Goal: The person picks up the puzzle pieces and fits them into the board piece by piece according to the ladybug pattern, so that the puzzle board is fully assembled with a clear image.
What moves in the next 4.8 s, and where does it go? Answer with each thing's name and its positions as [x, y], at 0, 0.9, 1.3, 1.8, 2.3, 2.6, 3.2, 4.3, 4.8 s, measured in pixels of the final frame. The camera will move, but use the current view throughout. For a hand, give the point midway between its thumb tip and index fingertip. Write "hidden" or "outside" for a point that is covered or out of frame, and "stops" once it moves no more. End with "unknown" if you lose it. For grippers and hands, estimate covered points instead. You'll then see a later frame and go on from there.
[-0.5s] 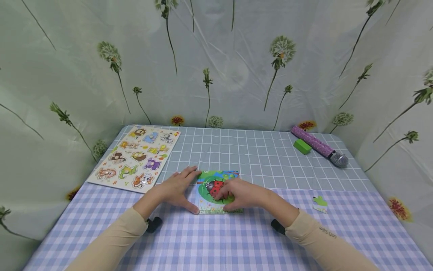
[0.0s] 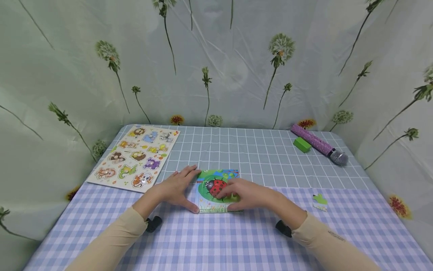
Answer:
green and white jigsaw corner piece: [320, 202] [320, 202] [320, 201] [320, 201] [321, 202] [320, 202] [301, 194] [247, 193] [239, 199]
right hand: [221, 206] [300, 193] [317, 200] [320, 204] [319, 205] [318, 206] [300, 198] [247, 196] [236, 203]

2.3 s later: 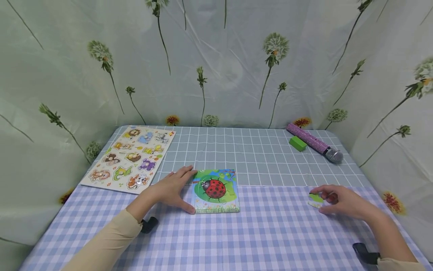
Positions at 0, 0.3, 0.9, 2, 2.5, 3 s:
green and white jigsaw corner piece: [316, 200] [316, 200] [296, 193] [243, 192] [235, 199] [233, 202]
right hand: [314, 203] [314, 204] [296, 196] [243, 196] [232, 203] [231, 204]

